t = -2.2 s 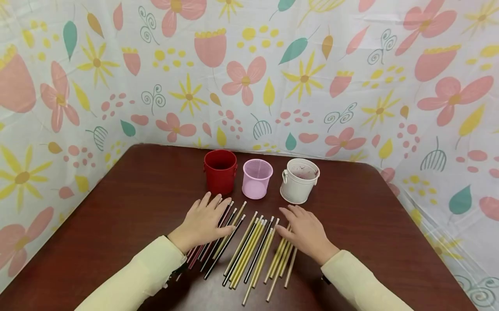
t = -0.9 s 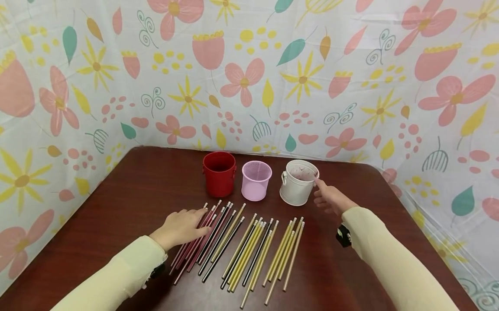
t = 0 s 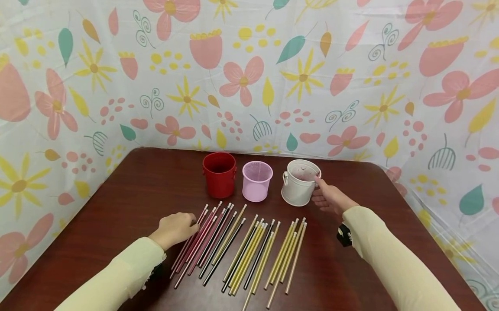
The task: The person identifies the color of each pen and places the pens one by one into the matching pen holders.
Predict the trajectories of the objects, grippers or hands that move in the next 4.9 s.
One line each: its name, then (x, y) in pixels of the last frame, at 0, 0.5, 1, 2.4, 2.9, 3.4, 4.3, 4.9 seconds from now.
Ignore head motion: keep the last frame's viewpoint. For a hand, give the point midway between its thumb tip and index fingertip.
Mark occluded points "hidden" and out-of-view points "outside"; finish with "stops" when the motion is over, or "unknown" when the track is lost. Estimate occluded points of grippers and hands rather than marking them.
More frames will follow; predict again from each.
red pencil: (190, 236) (190, 237) (188, 239) (183, 246) (185, 241) (185, 234) (183, 225) (185, 214)
left hand: (205, 226) (200, 229) (203, 230) (200, 236) (202, 234) (199, 225) (196, 218) (200, 209)

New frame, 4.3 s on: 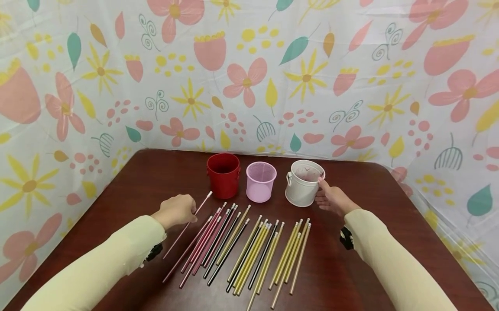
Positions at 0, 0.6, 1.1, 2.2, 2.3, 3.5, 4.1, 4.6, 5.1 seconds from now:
red pencil: (188, 225) (190, 214) (189, 201) (186, 176) (187, 174) (194, 153) (200, 139) (207, 138) (213, 136)
left hand: (201, 218) (205, 209) (202, 196) (196, 177) (197, 175) (205, 152) (211, 140) (217, 139) (223, 136)

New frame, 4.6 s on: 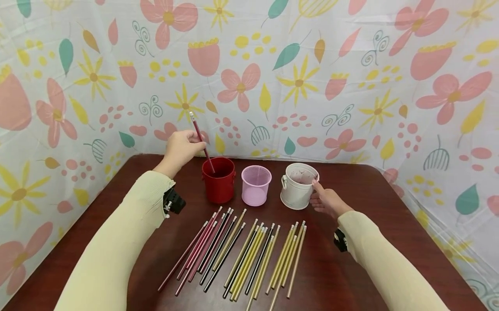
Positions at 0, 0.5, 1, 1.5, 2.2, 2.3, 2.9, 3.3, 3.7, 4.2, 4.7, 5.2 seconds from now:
red pencil: (202, 142) (208, 140) (213, 144) (214, 150) (216, 155) (216, 156) (217, 160) (218, 160) (218, 161) (220, 161) (224, 162) (225, 163)
left hand: (212, 143) (218, 140) (224, 144) (225, 151) (226, 158) (226, 159) (228, 164) (228, 166) (228, 168) (230, 170) stops

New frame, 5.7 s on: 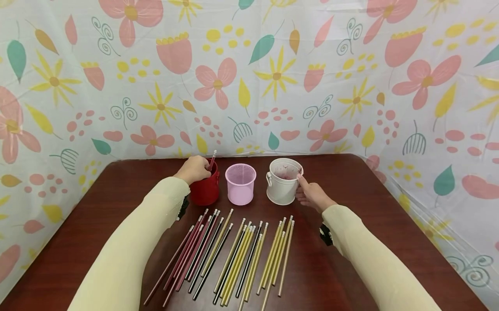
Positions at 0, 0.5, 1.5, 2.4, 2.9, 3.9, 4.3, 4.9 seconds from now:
red pencil: (211, 164) (215, 161) (201, 157) stops
red pencil: (169, 264) (169, 264) (169, 264) (169, 264) (167, 262) (154, 227) (155, 204) (158, 172)
left hand: (216, 175) (217, 172) (196, 185) (187, 239) (190, 237) (178, 209) (178, 193) (178, 158)

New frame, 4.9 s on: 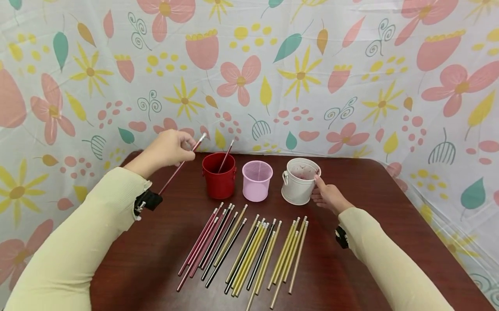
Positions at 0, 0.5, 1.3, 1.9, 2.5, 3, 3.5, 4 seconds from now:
red pencil: (181, 166) (191, 129) (205, 119) (219, 143) (223, 157) (223, 159) (228, 160) (230, 157)
left hand: (201, 153) (199, 114) (213, 104) (228, 131) (231, 153) (233, 159) (237, 159) (237, 160)

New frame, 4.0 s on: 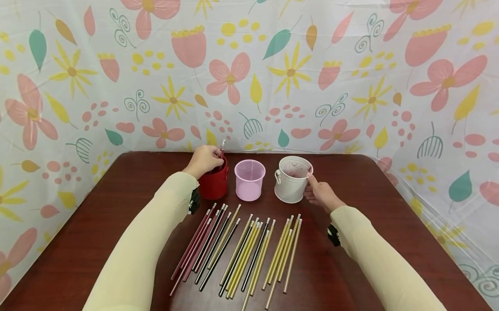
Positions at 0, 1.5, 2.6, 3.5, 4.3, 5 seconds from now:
red pencil: (190, 244) (190, 244) (186, 235) (192, 186) (172, 145) (198, 146)
left hand: (229, 160) (207, 210) (201, 228) (201, 183) (183, 147) (204, 147)

